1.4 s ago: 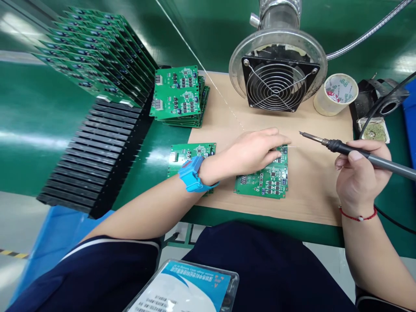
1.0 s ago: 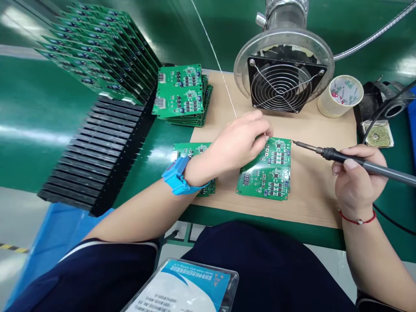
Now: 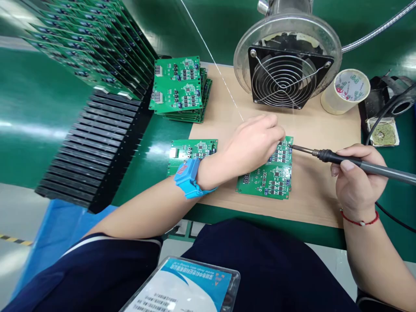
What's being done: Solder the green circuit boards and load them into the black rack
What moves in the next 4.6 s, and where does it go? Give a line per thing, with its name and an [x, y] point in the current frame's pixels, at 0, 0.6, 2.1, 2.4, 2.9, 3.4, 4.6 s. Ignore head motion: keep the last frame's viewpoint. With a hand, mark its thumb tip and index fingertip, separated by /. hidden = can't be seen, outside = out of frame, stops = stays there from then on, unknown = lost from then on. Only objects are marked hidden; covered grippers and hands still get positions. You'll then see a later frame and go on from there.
soldering iron: [354, 163] [354, 161] [364, 188] [355, 190] [356, 191] [354, 192] [311, 184]
solder wire: [221, 76] [225, 77] [208, 94] [212, 103] [217, 109] [217, 104] [149, 90]
green circuit board: [266, 166] [266, 166] [266, 166] [266, 166] [266, 166] [266, 166] [274, 160]
left hand: [276, 137]/[277, 143] [280, 137]/[281, 143] [258, 165]/[272, 167] [262, 165]/[277, 163] [269, 170]/[284, 167] [274, 172]/[287, 170] [253, 192]/[248, 182]
right hand: [338, 160]/[338, 155] [339, 159]/[338, 153] [362, 187]/[356, 181] [345, 190]/[340, 184] [347, 192]/[345, 186] [347, 191]/[346, 186] [289, 193]/[301, 166]

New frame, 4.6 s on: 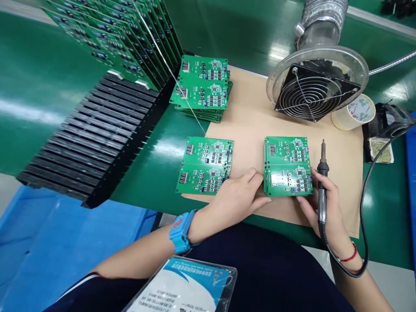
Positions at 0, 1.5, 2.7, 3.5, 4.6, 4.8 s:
soldering iron: [322, 191] [355, 199] [350, 197] [354, 202] [357, 199] [359, 198]
solder wire: [179, 87] [208, 79] [222, 93] [227, 92] [224, 111] [234, 109]
left hand: [264, 195]/[259, 185] [254, 143]/[262, 146] [269, 147]/[274, 151] [274, 152]/[274, 160] [285, 186]/[284, 192] [285, 188]/[288, 191]
right hand: [299, 198]/[314, 174] [337, 190]/[336, 178] [334, 190]/[332, 181] [338, 195]/[335, 187] [342, 194]/[342, 183] [344, 193]/[344, 182]

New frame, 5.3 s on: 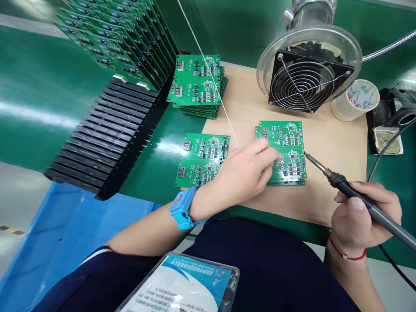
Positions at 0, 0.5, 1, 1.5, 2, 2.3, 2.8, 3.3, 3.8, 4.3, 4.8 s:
soldering iron: [361, 200] [352, 207] [351, 207] [354, 214] [352, 212] [352, 212] [353, 216] [353, 216] [362, 218] [368, 205] [365, 194]
solder wire: [217, 92] [228, 91] [226, 97] [238, 91] [239, 96] [226, 96] [236, 97] [219, 93] [192, 87] [149, 60] [139, 63]
green circuit board: [281, 153] [281, 153] [281, 153] [281, 153] [281, 153] [281, 153] [281, 153] [281, 153] [282, 151] [225, 157] [202, 158]
left hand: [266, 159]/[274, 163] [269, 153]/[273, 161] [271, 154]/[280, 160] [271, 156]/[273, 164] [283, 159]/[281, 167] [279, 157]/[276, 165] [288, 166]/[283, 173] [272, 141]/[275, 147] [265, 136]/[260, 126] [219, 119]/[207, 124] [197, 131]/[195, 125]
right hand: [349, 198]/[349, 188] [337, 200]/[337, 192] [336, 201]/[336, 192] [341, 211]/[346, 197] [337, 208]/[341, 196] [337, 209]/[342, 197] [341, 213]/[344, 201] [339, 212]/[342, 202] [350, 213]/[355, 202] [367, 214]/[378, 203] [361, 200]/[370, 187]

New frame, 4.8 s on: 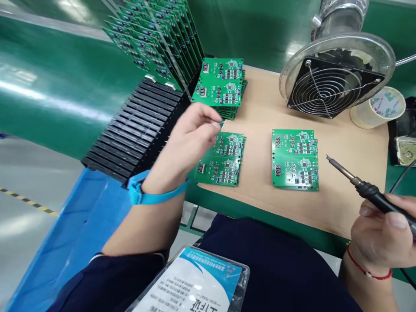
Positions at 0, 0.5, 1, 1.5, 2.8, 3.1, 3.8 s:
soldering iron: [389, 206] [359, 202] [401, 150] [379, 155] [377, 150] hidden hidden
solder wire: [177, 68] [273, 47] [223, 73] [228, 76] [234, 82] [237, 82] [240, 82]
left hand: [218, 131]/[218, 125] [316, 178]/[314, 186] [276, 146]/[285, 149] [266, 127]/[276, 131] [277, 131]/[284, 135] [280, 131]/[286, 136] [282, 131]/[287, 136]
right hand: [383, 213]/[395, 200] [330, 188]/[342, 171] [386, 144]/[381, 136] [360, 149]/[361, 145] [366, 150]/[366, 143] unknown

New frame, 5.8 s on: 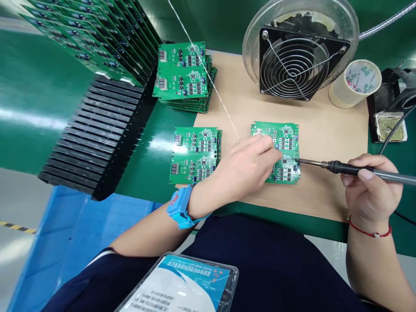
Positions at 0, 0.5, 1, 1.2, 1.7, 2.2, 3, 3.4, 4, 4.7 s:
soldering iron: [361, 172] [361, 174] [369, 166] [355, 169] [338, 184] [338, 184] [339, 188] [342, 191] [338, 190] [338, 188]
solder wire: [214, 88] [220, 86] [204, 83] [198, 79] [213, 71] [222, 75] [219, 80] [224, 77] stops
left hand: [270, 155]/[272, 163] [280, 159]/[276, 166] [269, 142]/[279, 149] [261, 138]/[271, 142] [259, 130]/[268, 134] [269, 131]/[272, 138] [270, 136]/[274, 143] [271, 137]/[273, 145] [274, 137]/[274, 144] [275, 137]/[276, 144]
right hand: [357, 172]/[355, 165] [357, 173]/[356, 167] [362, 166]/[364, 157] [332, 167]/[341, 155] [314, 178]/[324, 166] [314, 179]/[325, 166] [314, 180]/[324, 169] [319, 184]/[327, 174] [313, 181]/[322, 172] [313, 182]/[322, 172]

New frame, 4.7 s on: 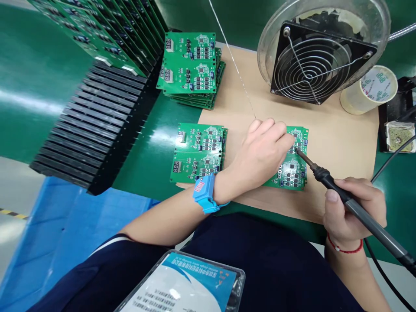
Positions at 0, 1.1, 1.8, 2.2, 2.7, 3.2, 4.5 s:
soldering iron: [348, 199] [357, 204] [346, 198] [355, 187] [352, 189] [358, 204] [352, 220]
solder wire: [239, 75] [212, 87] [207, 56] [218, 58] [209, 86] [183, 62] [202, 89]
green circuit board: [283, 156] [283, 156] [280, 149] stops
left hand: [284, 141]/[283, 147] [283, 166]/[282, 171] [288, 173]/[299, 183] [293, 160]/[294, 166] [290, 160]/[287, 167] [253, 155]/[263, 160] [260, 155]/[268, 160]
right hand: [321, 190]/[332, 181] [333, 194]/[345, 182] [316, 187]/[329, 169] [322, 180]/[339, 163] [321, 179]/[337, 161] [337, 198]/[348, 182] [331, 212]/[337, 199]

